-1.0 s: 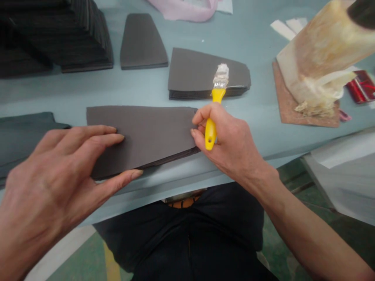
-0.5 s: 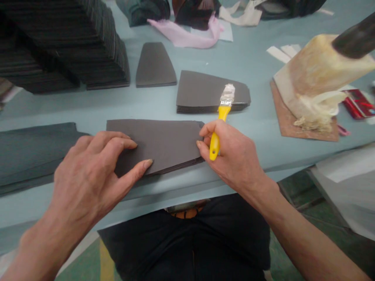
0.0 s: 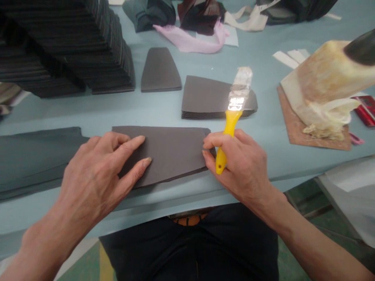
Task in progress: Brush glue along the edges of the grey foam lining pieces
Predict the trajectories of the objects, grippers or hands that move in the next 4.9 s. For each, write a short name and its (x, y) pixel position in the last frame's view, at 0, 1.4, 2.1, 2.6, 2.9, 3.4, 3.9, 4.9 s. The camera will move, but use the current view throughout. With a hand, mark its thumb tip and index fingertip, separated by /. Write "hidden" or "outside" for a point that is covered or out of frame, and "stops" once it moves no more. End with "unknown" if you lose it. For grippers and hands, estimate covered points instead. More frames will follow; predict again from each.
yellow-handled glue brush: (232, 119) (230, 118) (228, 121) (263, 117) (222, 115) (181, 131) (181, 130) (109, 147)
grey foam lining piece: (161, 154) (158, 151) (153, 150) (160, 153) stops
dark blue-grey fabric panel: (32, 158) (32, 158) (32, 158) (32, 158) (32, 158) (32, 158) (32, 158) outside
left hand: (143, 161)/(142, 138) (150, 161)/(131, 126) (193, 152)/(182, 126) (182, 145)/(174, 119) (151, 145)/(142, 122) (154, 149)/(146, 129) (154, 150)/(148, 129) (30, 184)/(22, 193)
right hand: (212, 148)/(205, 148) (211, 147)/(206, 145) (210, 145)/(206, 146) (227, 139)/(227, 143) (191, 142)/(191, 135) (162, 154)/(165, 146) (166, 153)/(167, 145) (83, 174)/(98, 166)

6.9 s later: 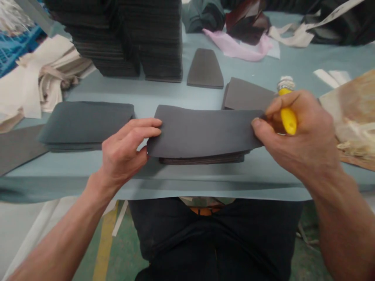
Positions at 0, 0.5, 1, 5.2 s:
yellow-handled glue brush: (287, 105) (293, 108) (290, 123) (279, 134)
dark blue-grey fabric panel: (205, 133) (213, 134) (204, 135) (194, 137)
left hand: (146, 143)/(161, 136) (163, 148)/(172, 143) (137, 128)/(148, 115) unknown
right hand: (255, 121)/(269, 117) (255, 123)/(271, 121) (276, 128)/(280, 129) (231, 160)/(253, 144)

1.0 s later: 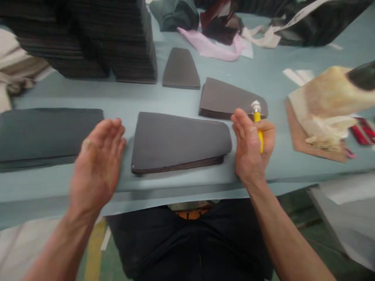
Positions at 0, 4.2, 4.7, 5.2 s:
yellow-handled glue brush: (258, 125) (250, 135) (257, 138) (370, 105)
dark blue-grey fabric panel: (179, 141) (169, 144) stops
right hand: (246, 131)/(251, 131) (208, 165)/(228, 147) (216, 160)/(236, 148) (370, 105)/(334, 111)

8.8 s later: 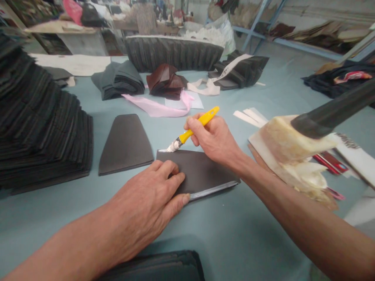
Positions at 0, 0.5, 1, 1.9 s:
yellow-handled glue brush: (190, 131) (236, 135) (274, 135) (231, 127)
right hand: (184, 116)/(186, 133) (230, 125)/(229, 140) (262, 128)/(262, 141) (219, 116)/(223, 133)

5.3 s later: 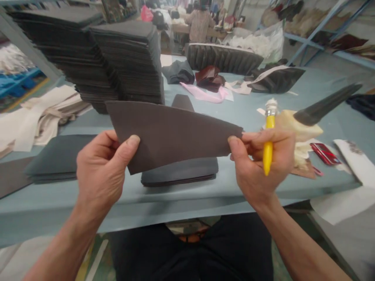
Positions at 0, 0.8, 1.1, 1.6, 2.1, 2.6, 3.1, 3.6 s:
yellow-handled glue brush: (270, 137) (237, 141) (233, 142) (243, 148) (241, 147) (238, 147) (240, 141) (234, 150)
grey foam lining piece: (175, 136) (180, 144) (174, 151) (185, 155) (181, 158) (184, 154) (184, 145) (183, 159)
left hand: (137, 136)/(130, 139) (149, 146)/(130, 138) (143, 158)/(123, 151) (151, 163)/(147, 159) (151, 164)/(151, 161) (150, 160)/(150, 156) (151, 151)/(151, 147) (149, 163)/(152, 160)
right hand: (228, 139)/(250, 144) (213, 146)/(229, 147) (210, 149)/(227, 148) (220, 155)/(236, 150) unknown

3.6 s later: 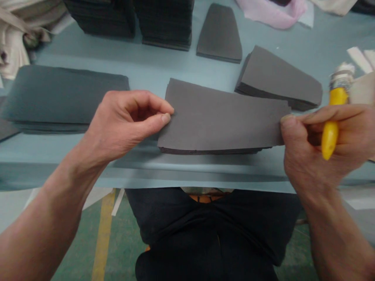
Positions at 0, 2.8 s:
yellow-handled glue brush: (336, 111) (316, 104)
grey foam lining piece: (221, 119) (231, 120)
right hand: (279, 122)/(299, 125) (269, 127)/(283, 127)

